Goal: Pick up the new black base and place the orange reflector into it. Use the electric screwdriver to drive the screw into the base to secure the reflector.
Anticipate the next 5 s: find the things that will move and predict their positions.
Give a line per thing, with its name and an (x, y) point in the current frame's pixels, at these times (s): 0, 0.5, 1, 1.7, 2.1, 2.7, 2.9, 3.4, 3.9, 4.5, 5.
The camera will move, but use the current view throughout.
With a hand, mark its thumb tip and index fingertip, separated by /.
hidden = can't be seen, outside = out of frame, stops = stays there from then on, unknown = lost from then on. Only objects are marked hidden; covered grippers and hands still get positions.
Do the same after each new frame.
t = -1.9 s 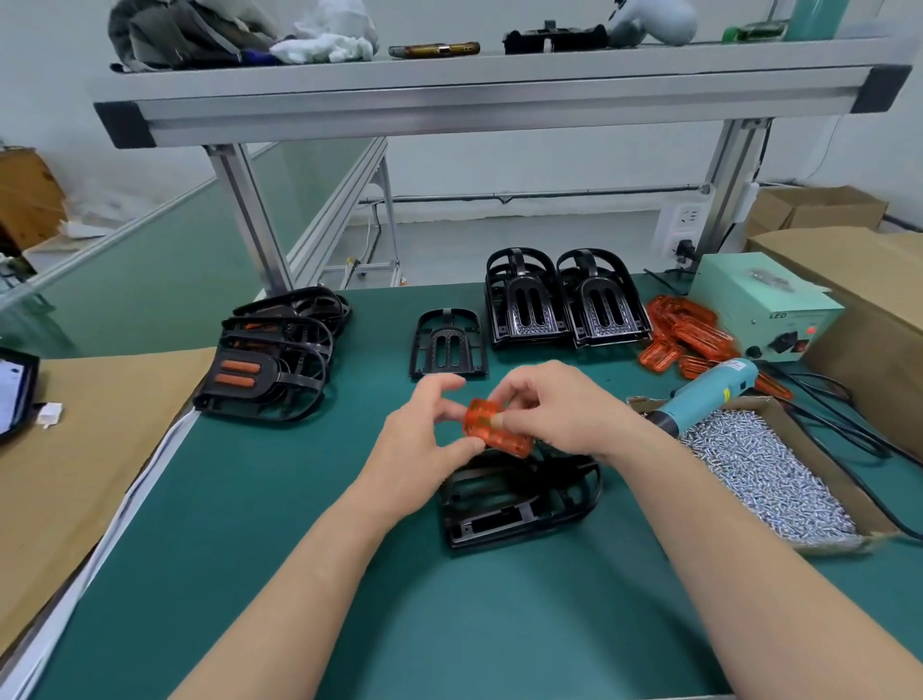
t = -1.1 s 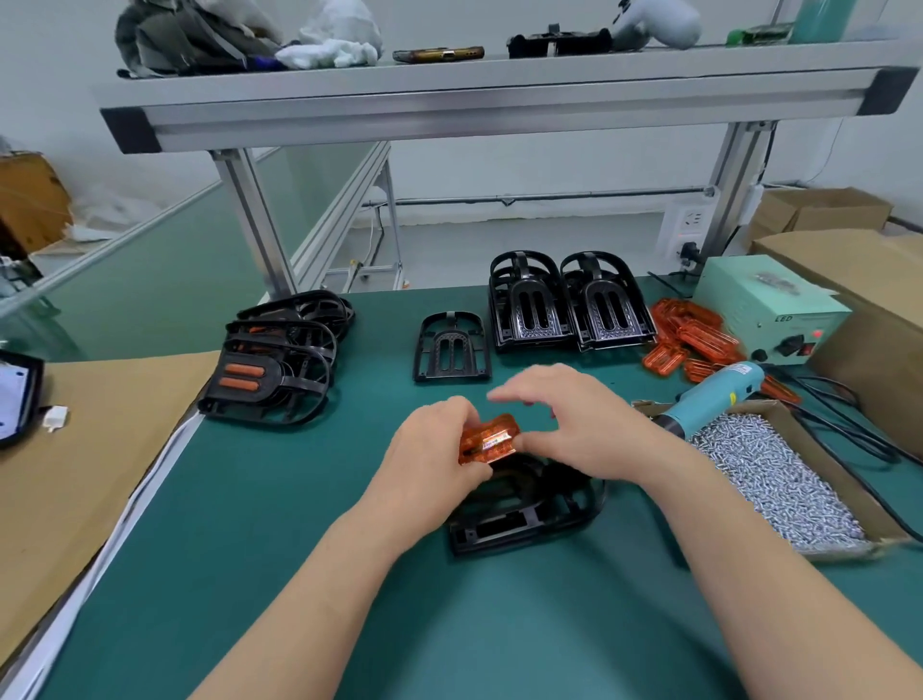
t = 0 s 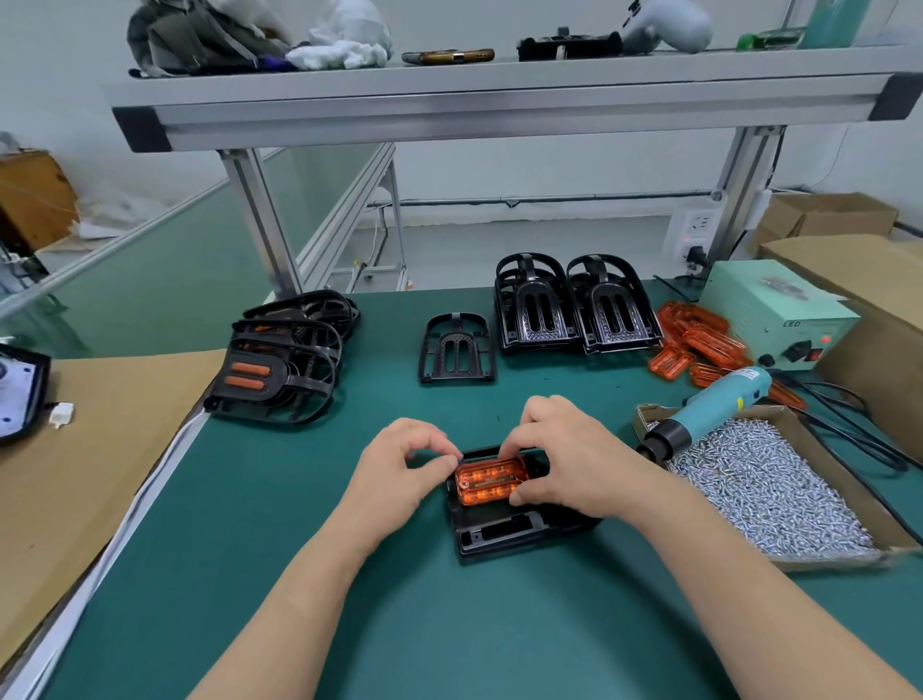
orange reflector: (490, 481) (491, 495) (510, 493) (515, 501) hidden hidden hidden (525, 494) stops
teal electric screwdriver: (710, 410) (710, 410) (710, 410) (710, 410) (710, 410) (710, 410) (710, 410) (704, 411) (705, 415) (654, 365) (671, 340)
small silver screw: hidden hidden hidden hidden hidden (607, 417) (576, 415) hidden hidden hidden (542, 427)
left hand: (453, 458)/(461, 460) (463, 484)/(471, 486) (506, 494)/(506, 492) (525, 463)/(527, 473) (582, 443)/(586, 453) (601, 436)/(614, 418) (572, 426)/(579, 426) (552, 428)/(560, 437) (547, 429)/(553, 438) (539, 424)/(547, 435) (535, 421)/(542, 432)
right hand: (499, 496)/(493, 454) (500, 497)/(493, 456) (528, 453)/(523, 454) (685, 467)/(695, 474) (688, 474)/(697, 473) (609, 405)/(621, 433) (576, 403)/(593, 436) (673, 400)/(720, 398) (681, 382)/(688, 403) (639, 310)/(622, 326) (642, 295)/(646, 310)

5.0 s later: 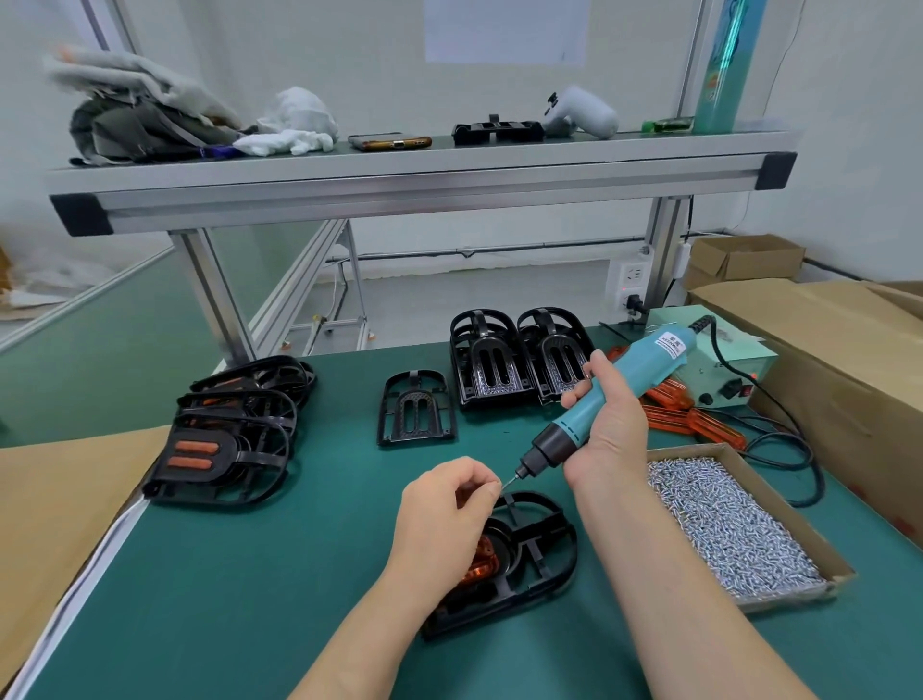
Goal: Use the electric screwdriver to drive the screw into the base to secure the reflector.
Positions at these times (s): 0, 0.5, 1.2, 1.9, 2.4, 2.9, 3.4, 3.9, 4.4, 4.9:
teal electric screwdriver: (613, 393) (618, 395) (618, 393) (609, 391) (617, 387) (615, 383) (580, 375) (540, 400) (529, 398) (513, 400)
small silver screw: (500, 488) (504, 486) (502, 488) (499, 500) (502, 498) (502, 506) (506, 512) hidden hidden hidden
left hand: (494, 481)/(501, 493) (498, 488)/(504, 501) (494, 490)/(502, 499) (489, 502)/(494, 509) (497, 503)/(492, 487) (513, 564)/(486, 485) stops
right hand: (583, 351)/(590, 364) (590, 353)/(596, 363) (587, 351)/(596, 361) (572, 360)/(582, 372) (581, 354)/(592, 366) (578, 353)/(589, 366) (546, 352)/(562, 366) (506, 381)/(520, 394) (497, 390)/(510, 405) (483, 399)/(492, 403)

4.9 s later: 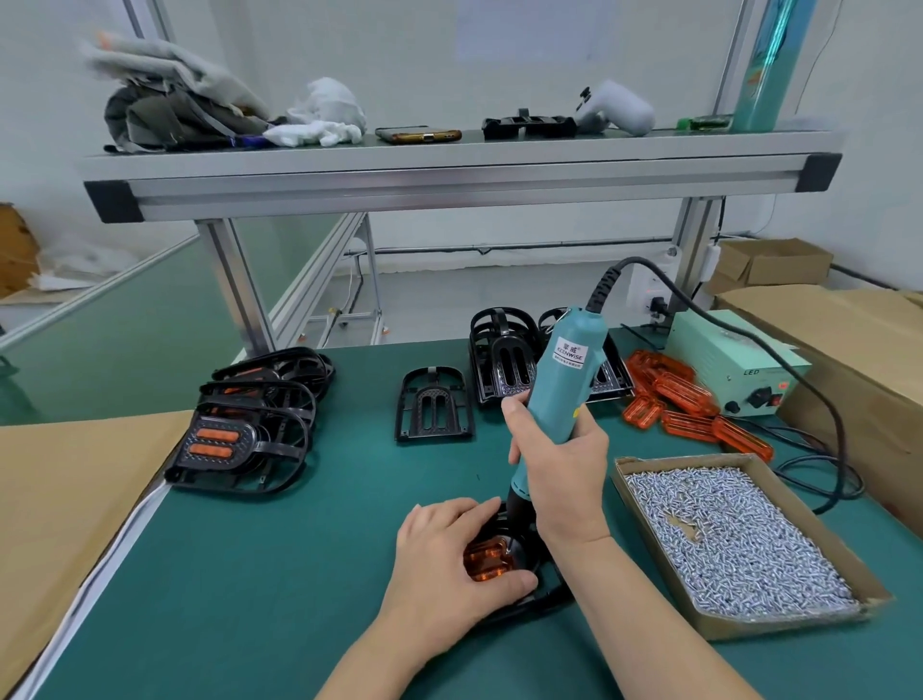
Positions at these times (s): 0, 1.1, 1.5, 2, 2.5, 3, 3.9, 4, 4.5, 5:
teal electric screwdriver: (554, 404) (682, 427) (681, 440) (690, 466) (692, 460) (692, 460) (692, 460) (689, 453) (690, 466) (703, 433)
small silver screw: hidden hidden hidden hidden hidden (690, 469) (501, 497) (498, 498) (503, 507) (502, 512)
left hand: (533, 574)/(506, 492) (534, 574)/(504, 492) (532, 573)/(502, 492) (532, 574)/(503, 493) (532, 571)/(503, 491) (524, 558)/(503, 488) (499, 500)/(502, 510) (496, 501)/(501, 510) (498, 510)/(507, 521) (493, 517)/(504, 526)
right hand: (507, 400)/(516, 404) (679, 393)/(670, 408) (662, 411)/(666, 428) (676, 428)/(715, 450) (670, 521)/(680, 515) (691, 466)/(696, 479) (606, 423)/(615, 439) (647, 421)/(667, 434) (673, 425)/(718, 448) (675, 378)/(685, 387)

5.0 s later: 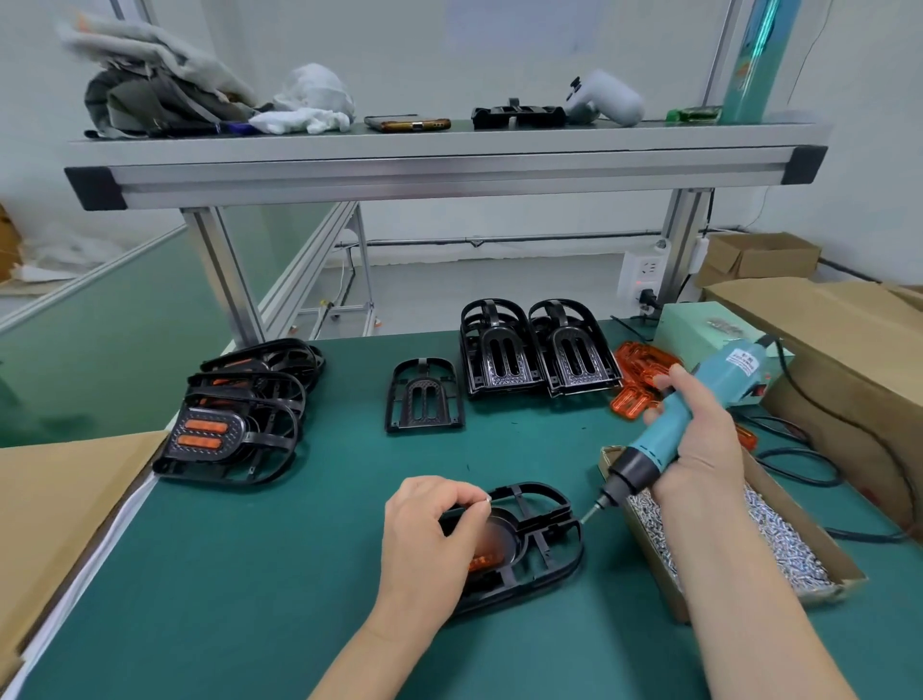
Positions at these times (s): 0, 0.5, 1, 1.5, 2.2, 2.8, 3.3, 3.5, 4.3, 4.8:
black pedal base: (508, 550) (508, 550) (508, 550) (508, 550) (508, 550) (490, 552) (490, 553) (489, 553) (496, 547) (496, 546)
orange reflector: (485, 553) (485, 553) (485, 553) (485, 553) (485, 553) (461, 553) stops
teal electric screwdriver: (684, 419) (612, 388) (601, 386) (582, 394) (569, 405) (498, 405) (467, 405) (463, 409) (652, 408) (657, 446)
small silver screw: (490, 499) (481, 499) (475, 500) (468, 508) (448, 513) hidden hidden hidden hidden hidden
left hand: (481, 505)/(492, 513) (474, 504)/(484, 513) (469, 502)/(478, 508) (461, 514)/(456, 527) (471, 530)/(448, 502) (487, 614)/(392, 459) (489, 611)/(394, 457) (488, 608)/(396, 458) (486, 605)/(403, 461) (485, 609)/(405, 464)
right hand: (660, 367)/(670, 377) (582, 345)/(601, 360) (573, 341)/(594, 355) (555, 351)/(571, 365) (545, 357)/(562, 376) (462, 384)/(478, 402) (432, 395)/(446, 412) (426, 396)/(441, 420) (658, 369)/(651, 378) (660, 409)/(649, 427)

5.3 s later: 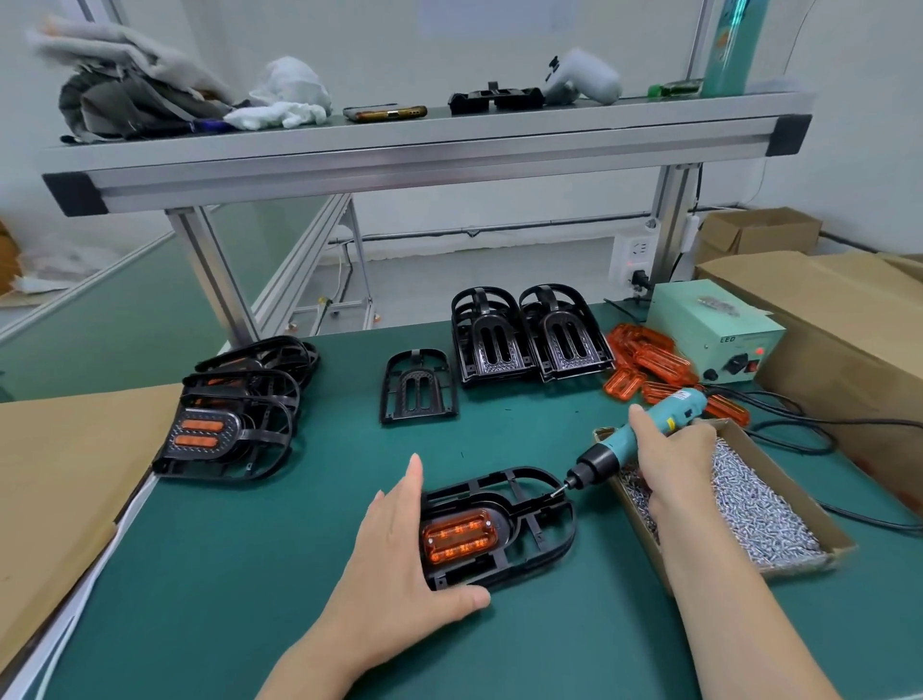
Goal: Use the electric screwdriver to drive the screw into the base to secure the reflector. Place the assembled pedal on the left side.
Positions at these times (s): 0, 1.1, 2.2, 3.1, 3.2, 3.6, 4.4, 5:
black pedal base: (490, 530) (425, 487) (337, 422) (209, 449) stops
orange reflector: (459, 537) (403, 495) (300, 421) (171, 453) stops
teal electric screwdriver: (637, 434) (611, 421) stops
black pedal base: (418, 385) (418, 385) (418, 385) (418, 385) (418, 385) (418, 385) (412, 389) (417, 447)
left hand: (489, 594)/(408, 452) (442, 515)/(441, 466) (339, 469)/(345, 484) (189, 472)/(234, 511) (184, 472)/(233, 512) (258, 453)/(273, 507) (415, 414)/(408, 411) (348, 457)/(355, 482)
right hand: (632, 406)/(667, 420) (499, 465)/(465, 440) (460, 406)/(455, 421) (515, 401)/(506, 398) (522, 398)/(511, 394) (549, 387)/(539, 380) (563, 391)/(552, 382) (536, 390)/(522, 384)

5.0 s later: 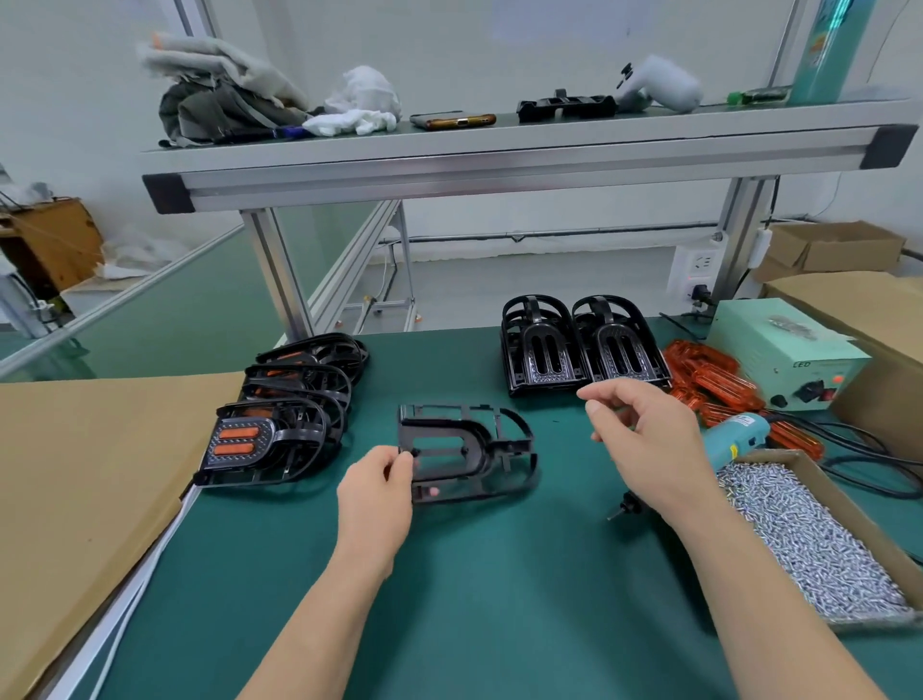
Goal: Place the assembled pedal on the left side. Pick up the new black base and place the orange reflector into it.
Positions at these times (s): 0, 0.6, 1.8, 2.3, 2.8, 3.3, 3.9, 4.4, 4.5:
black pedal base: (464, 453) (511, 513) (515, 525) (519, 531) (524, 542) stops
orange reflector: hidden hidden (683, 400) (573, 428) (524, 468) (519, 464) (514, 453) stops
left hand: (397, 457)/(402, 482) (438, 503)/(440, 471) (451, 514)/(444, 469) (453, 498)/(443, 479) (504, 455)/(522, 473) (494, 443)/(515, 473) (504, 487)/(481, 419) (495, 487)/(476, 417) (496, 488)/(483, 421)
right hand: (591, 405)/(577, 398) (691, 373)/(698, 354) (705, 393)/(681, 390) (580, 410)/(570, 393) (541, 438)/(524, 422) (550, 442)/(538, 431) (549, 468)/(538, 422) (543, 472)/(540, 426) (543, 474)/(540, 427)

